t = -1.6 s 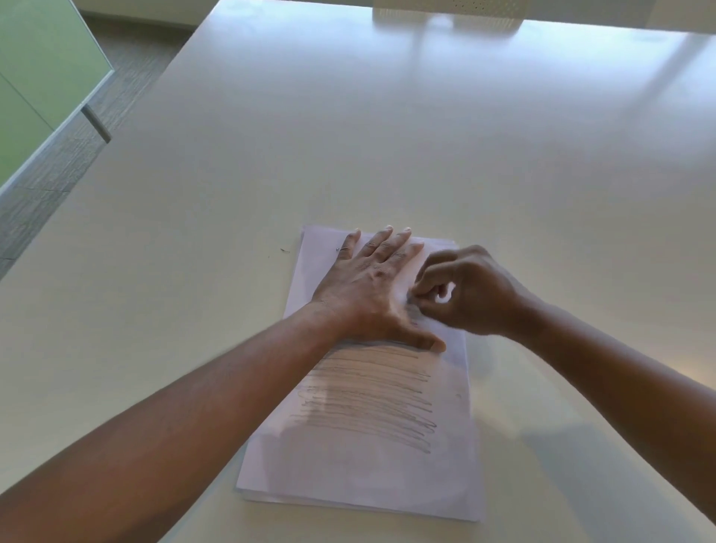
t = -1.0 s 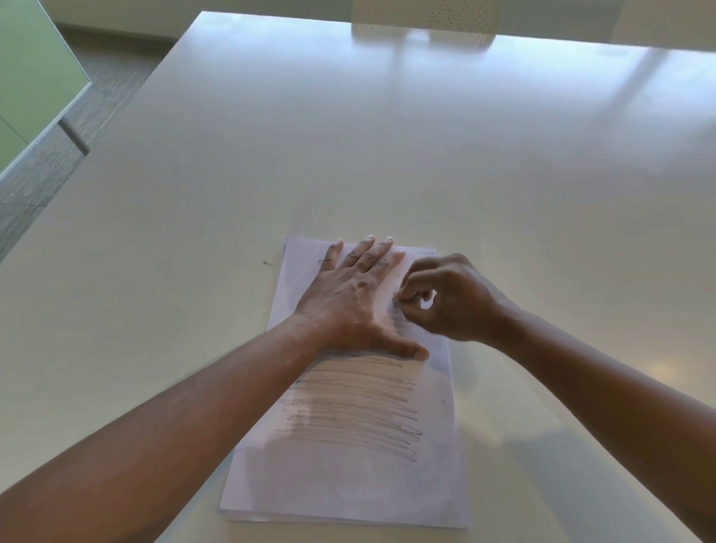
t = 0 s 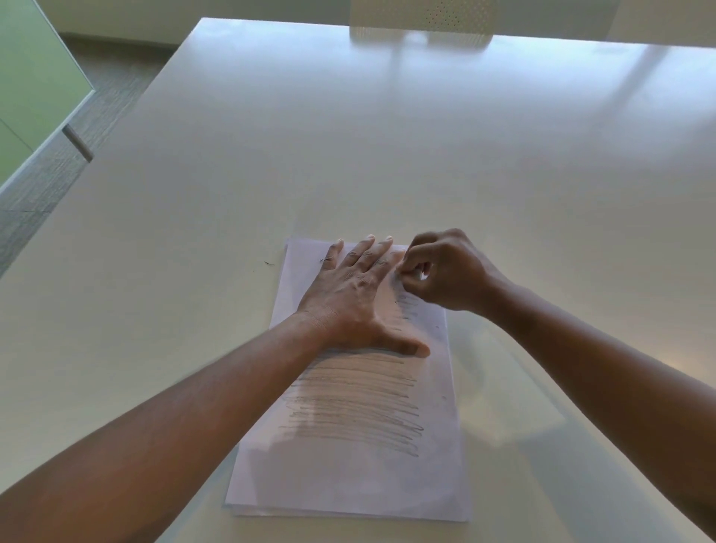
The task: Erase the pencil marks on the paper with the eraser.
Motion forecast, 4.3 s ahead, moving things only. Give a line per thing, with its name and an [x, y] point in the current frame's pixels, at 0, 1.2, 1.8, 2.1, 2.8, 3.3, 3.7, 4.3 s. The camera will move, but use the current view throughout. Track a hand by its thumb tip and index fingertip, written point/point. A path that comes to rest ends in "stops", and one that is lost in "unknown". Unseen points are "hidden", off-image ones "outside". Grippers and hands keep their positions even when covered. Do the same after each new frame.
small white eraser: [399, 273] [400, 311] [395, 277] [388, 317] [379, 302] [395, 311] [401, 312] [401, 292]
right hand: [406, 277]/[405, 280] [406, 317]/[409, 320] [401, 283]/[399, 286] [396, 320]/[395, 320] [384, 307]/[381, 305] [403, 317]/[404, 318] [408, 315]/[406, 315] [408, 296]/[407, 296]

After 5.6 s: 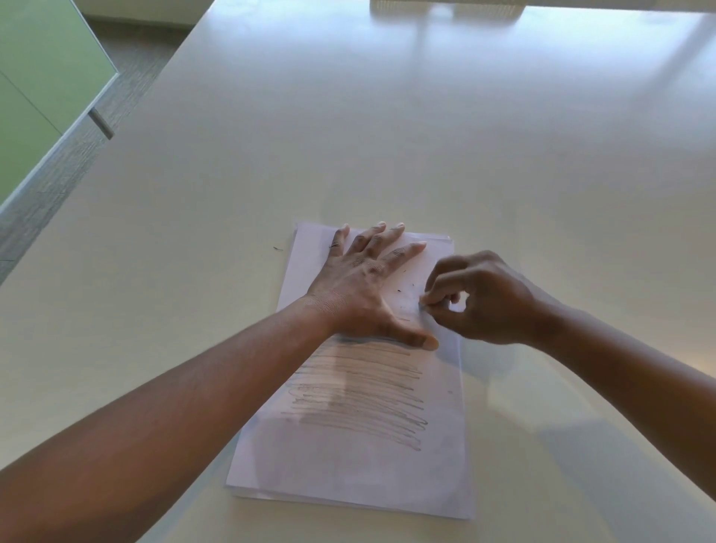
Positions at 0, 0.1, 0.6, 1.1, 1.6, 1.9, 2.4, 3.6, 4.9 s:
small white eraser: [422, 306] [423, 306] [425, 295] [426, 289] [425, 278] [432, 295] [423, 297] [398, 297] hidden
left hand: [432, 341]/[421, 238] [431, 341]/[420, 238] [433, 340]/[421, 237] [433, 340]/[420, 238] [433, 339]/[420, 237] [433, 341]/[420, 237] [433, 341]/[420, 237] [432, 340]/[411, 231] [428, 331]/[409, 219]
right hand: [432, 309]/[429, 311] [435, 309]/[432, 312] [436, 297]/[436, 301] [435, 293]/[431, 294] [434, 283]/[432, 284] [438, 295]/[439, 298] [427, 295]/[427, 298] [408, 299]/[406, 303] [411, 268]/[407, 277]

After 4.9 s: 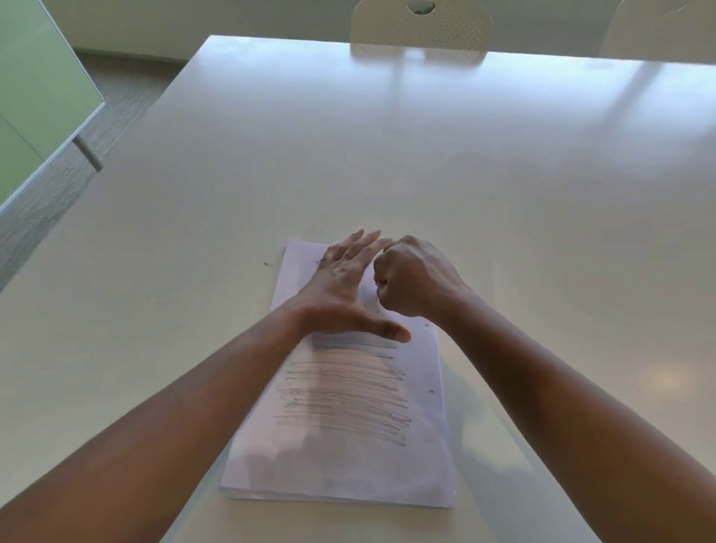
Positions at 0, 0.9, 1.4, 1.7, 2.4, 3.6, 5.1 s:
left hand: [409, 334]/[389, 235] [314, 211]/[346, 254] [344, 257]/[347, 240] [348, 286]/[334, 252] [357, 353]/[308, 260] [351, 362]/[316, 261] [357, 364]/[322, 263]
right hand: [392, 279]/[388, 288] [398, 285]/[392, 290] [397, 283]/[387, 287] [394, 281]/[383, 283] [395, 281]/[381, 281] [320, 341]/[316, 348] [323, 333]/[320, 338]

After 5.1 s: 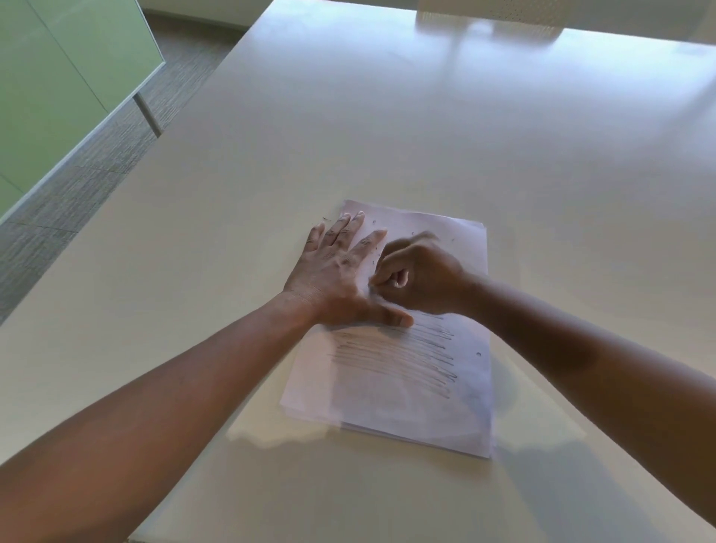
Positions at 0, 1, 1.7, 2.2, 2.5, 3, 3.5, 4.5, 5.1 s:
small white eraser: [373, 286] [380, 278] [373, 295] [374, 298] [381, 273] [379, 300] [380, 293] [404, 258] [385, 301]
right hand: [380, 286]/[377, 290] [391, 275]/[387, 284] [383, 291]/[379, 296] [382, 300]/[380, 305] [388, 270]/[386, 277] [387, 298]/[388, 303] [388, 293]/[389, 297] [411, 253]/[406, 258] [394, 301]/[392, 307]

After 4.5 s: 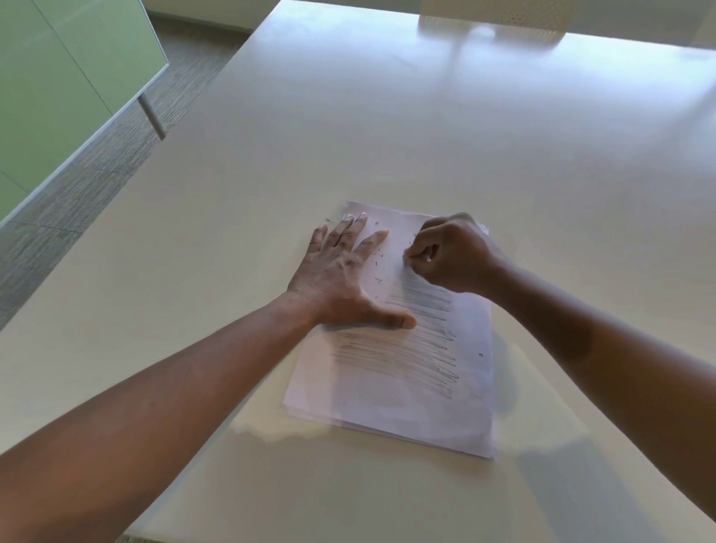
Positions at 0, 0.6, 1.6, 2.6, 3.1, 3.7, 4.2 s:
small white eraser: [406, 260] [387, 301] [396, 287] [402, 264] [409, 272] [410, 270] [400, 288]
left hand: [412, 320]/[382, 225] [413, 320]/[383, 224] [412, 320]/[383, 225] [413, 320]/[382, 225] [412, 320]/[383, 225] [432, 333]/[410, 235] [434, 332]/[412, 234]
right hand: [413, 254]/[408, 260] [396, 302]/[394, 308] [404, 283]/[404, 293] [405, 258]/[404, 265] [416, 264]/[414, 270] [416, 261]/[412, 273] [408, 288]/[405, 294]

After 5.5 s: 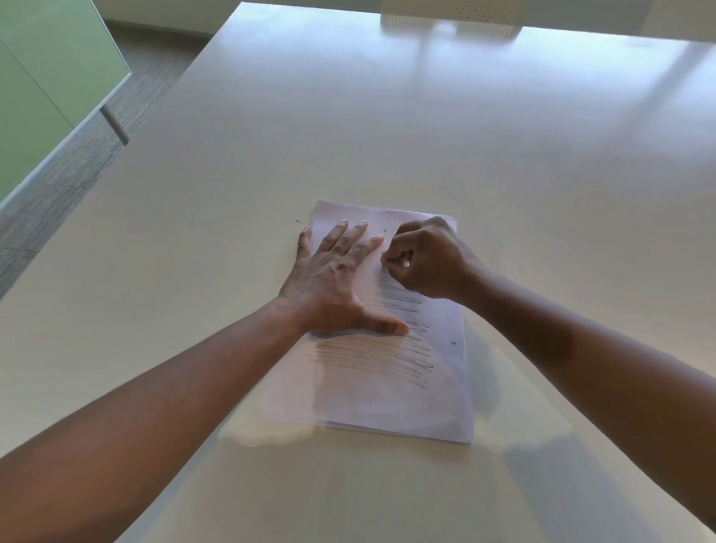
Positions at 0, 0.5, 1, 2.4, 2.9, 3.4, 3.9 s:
small white eraser: [384, 262] [384, 270] [383, 279] [393, 262] [393, 264] [395, 266] [389, 270]
right hand: [394, 258]/[388, 266] [393, 268]/[388, 274] [393, 280]/[388, 285] [401, 262]/[395, 268] [401, 262]/[395, 269] [403, 265]/[396, 269] [399, 269]/[392, 274]

